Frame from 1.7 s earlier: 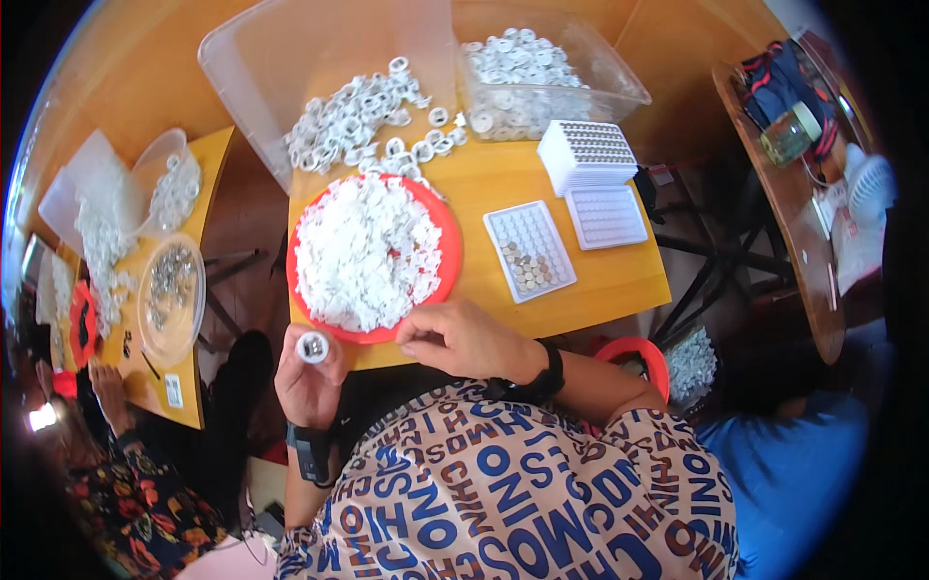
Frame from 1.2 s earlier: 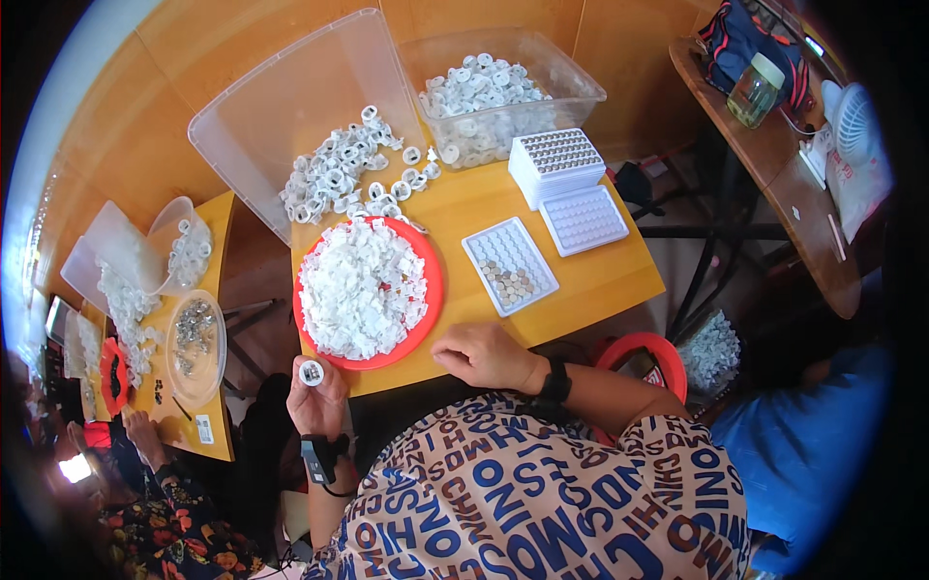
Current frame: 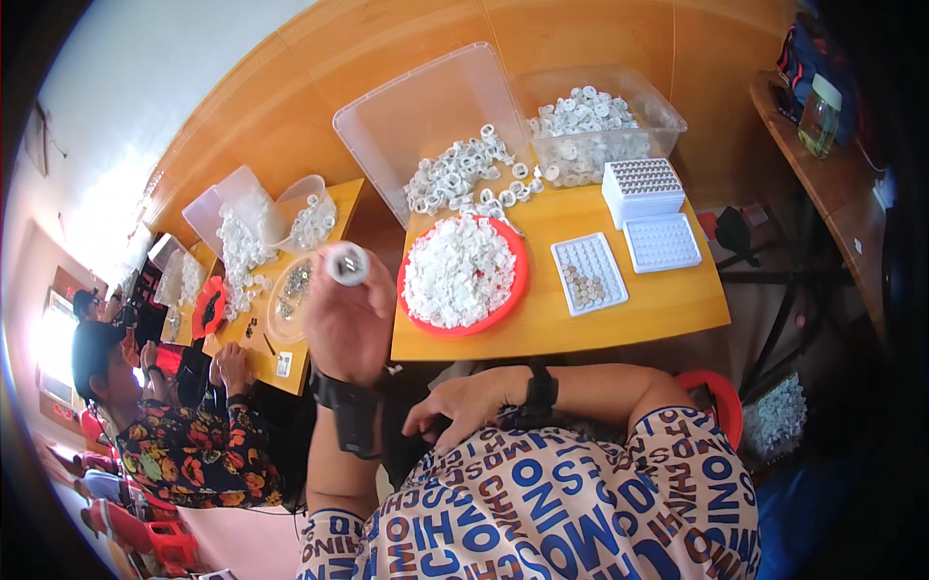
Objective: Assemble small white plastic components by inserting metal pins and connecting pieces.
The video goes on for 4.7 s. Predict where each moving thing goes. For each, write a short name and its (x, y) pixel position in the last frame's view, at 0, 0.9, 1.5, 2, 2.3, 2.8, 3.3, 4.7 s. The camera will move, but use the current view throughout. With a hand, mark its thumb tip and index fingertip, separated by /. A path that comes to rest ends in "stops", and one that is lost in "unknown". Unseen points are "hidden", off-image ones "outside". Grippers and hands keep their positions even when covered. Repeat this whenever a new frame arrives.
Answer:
white round plastic housing: (345, 264) (350, 331) (365, 326) (385, 320) (394, 328) (385, 329) (387, 319) (411, 325)
left hand: (316, 262)/(345, 253) (339, 331)/(348, 327) (353, 326)/(364, 322) (374, 321)/(380, 319) (381, 325)/(392, 323) (373, 327)/(383, 323) (378, 320)/(385, 315) (397, 318)/(408, 316)
right hand: (440, 446)/(409, 424) (621, 320)/(624, 321) (614, 304)/(620, 306) (618, 303)/(623, 305) (622, 301)/(628, 303) (621, 299)/(629, 299) (626, 297)/(631, 300) (483, 266)/(488, 260)

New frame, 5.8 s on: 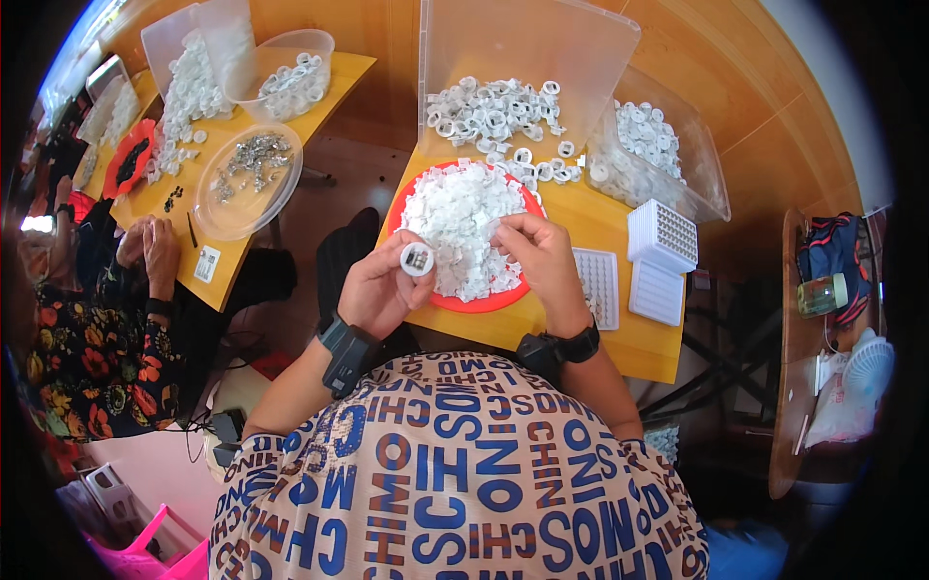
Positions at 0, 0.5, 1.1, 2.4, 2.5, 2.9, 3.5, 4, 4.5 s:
white round plastic housing: (417, 260) (448, 265) (442, 273) (455, 284) (455, 283) (456, 282) (457, 282) (459, 283) (468, 279)
small white plastic cover: (496, 241) (469, 260) (478, 256) (475, 261) (474, 262) (474, 272) (460, 282) (462, 281) (469, 278)
left hand: (396, 241)/(413, 248) (432, 248)/(452, 260) (426, 257)/(443, 265) (440, 264)/(460, 275) (439, 263)/(459, 275) (442, 262)/(460, 274) (443, 264)/(456, 273) (447, 263)/(457, 268) (453, 272)/(473, 265)
right hand: (499, 231)/(492, 229) (478, 263)/(472, 252) (484, 263)/(476, 249) (483, 263)/(476, 254) (485, 263)/(480, 254) (487, 270)/(483, 263) (472, 281)/(468, 277) (464, 285)/(469, 277) (476, 279)/(483, 270)

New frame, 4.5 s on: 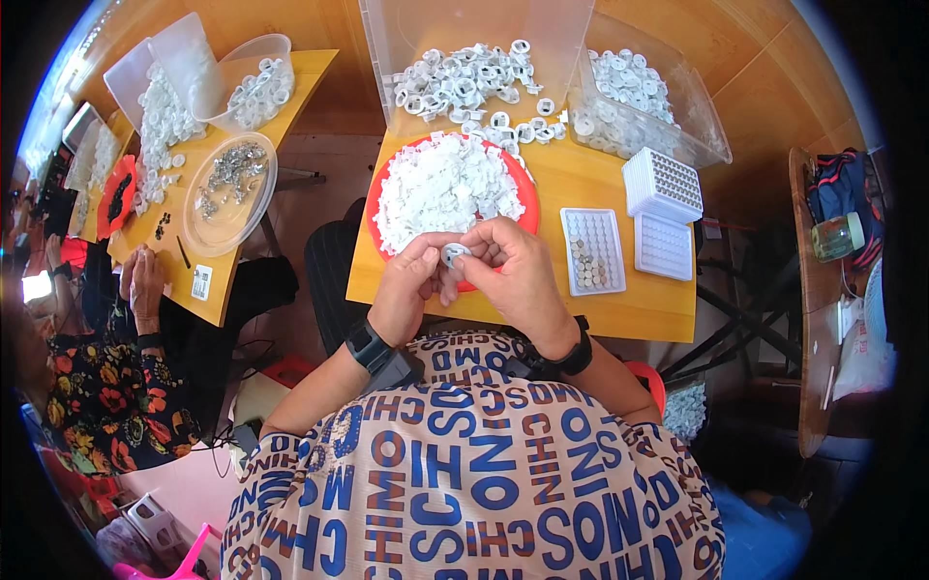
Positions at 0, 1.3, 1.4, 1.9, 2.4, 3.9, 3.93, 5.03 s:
white round plastic housing: (453, 257) (451, 260) (453, 257) (495, 228) hidden hidden hidden hidden
small white plastic cover: (454, 255) (451, 258) (453, 256) (495, 228) hidden hidden hidden hidden
white round plastic housing: hidden hidden hidden hidden hidden (472, 243) (470, 244) (461, 266)
right hand: (461, 256)/(467, 246) (458, 256)/(464, 246) (460, 253)/(465, 241) (506, 230)/(505, 215) (644, 139)/(644, 135) (478, 255)/(470, 221) (477, 256)/(468, 222) (458, 278)/(452, 245)

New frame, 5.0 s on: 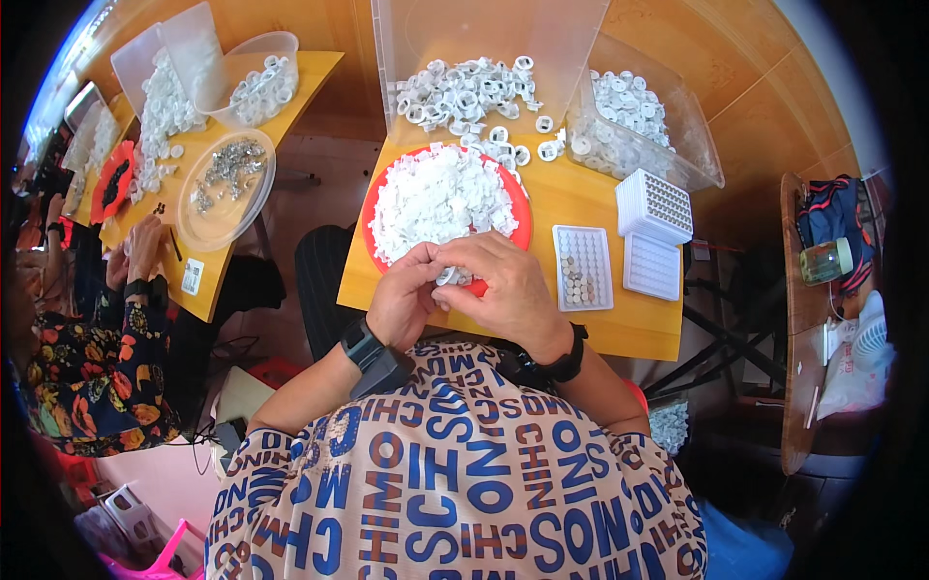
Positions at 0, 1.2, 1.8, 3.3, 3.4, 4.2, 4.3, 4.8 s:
small metal button cell: hidden hidden hidden (542, 247) (527, 250) (453, 287) (456, 289) (438, 277)
left hand: (435, 259)/(447, 257) (424, 259)/(430, 258) (417, 260)/(449, 247) (424, 267)/(439, 264) (425, 267)/(440, 264) (442, 279)/(449, 275) (441, 279)/(449, 277) (422, 269)/(432, 267)
right hand: (449, 288)/(446, 256) (455, 287)/(448, 257) (456, 292)/(442, 255) (549, 253)/(550, 245) (533, 256)/(535, 245) (466, 286)/(466, 274) (466, 292)/(467, 279) (595, 262)/(597, 255)

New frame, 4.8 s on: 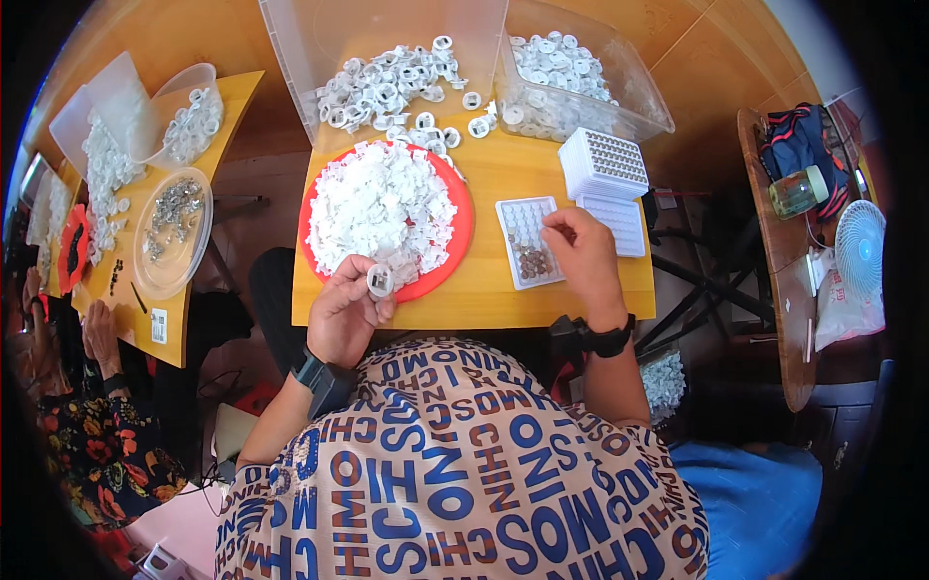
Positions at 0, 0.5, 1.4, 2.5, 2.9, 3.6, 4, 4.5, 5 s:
small metal button cell: hidden hidden (531, 220) hidden hidden (394, 289) (389, 285) stops
right hand: (546, 233)/(548, 225) (524, 239)/(527, 235) (536, 226)/(536, 221) (404, 273)/(399, 268) (401, 285)/(401, 280) (400, 284)/(406, 273) (398, 282)/(400, 269) stops

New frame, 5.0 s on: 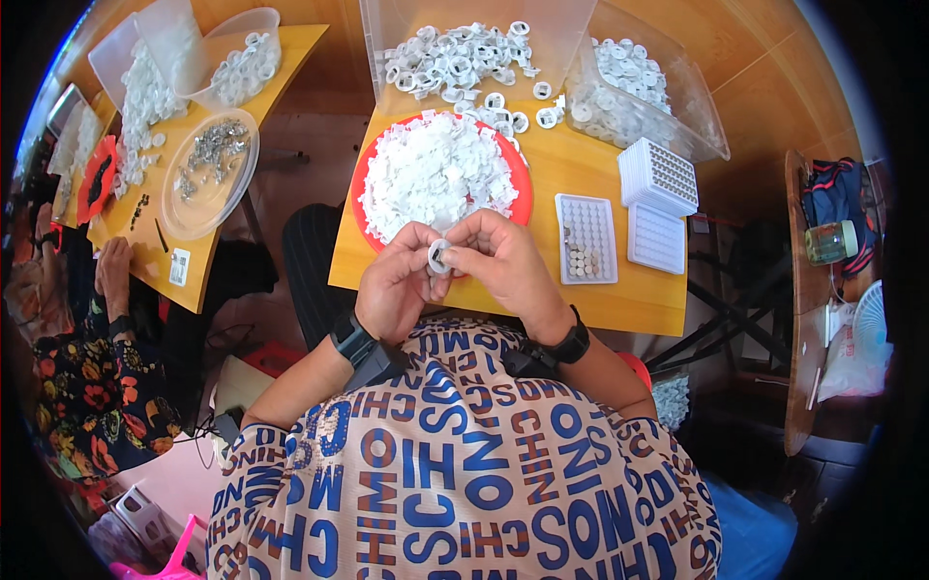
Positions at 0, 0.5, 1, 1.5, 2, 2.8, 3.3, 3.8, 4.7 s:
white round plastic housing: (440, 257) (440, 253) (443, 255) (441, 252) (437, 248) (385, 229) (362, 202) (401, 204) (381, 176)
small metal button cell: (441, 257) (440, 253) (443, 255) (440, 251) (437, 248) (385, 231) (362, 203) (401, 205) (381, 177)
left hand: (426, 245)/(435, 246) (425, 242)/(437, 240) (429, 248)/(441, 242) (427, 242)/(438, 238) (421, 239)/(435, 238) (362, 225)/(374, 218) (343, 203)/(354, 195) (379, 203)/(390, 198) (357, 178)/(375, 176)
right hand: (448, 251)/(454, 245) (452, 251)/(453, 240) (448, 251)/(448, 237) (446, 247)/(445, 235) (452, 246)/(450, 235) (495, 236)/(496, 225) (480, 223)/(479, 216) (479, 230)/(481, 222) (419, 334)/(394, 328)

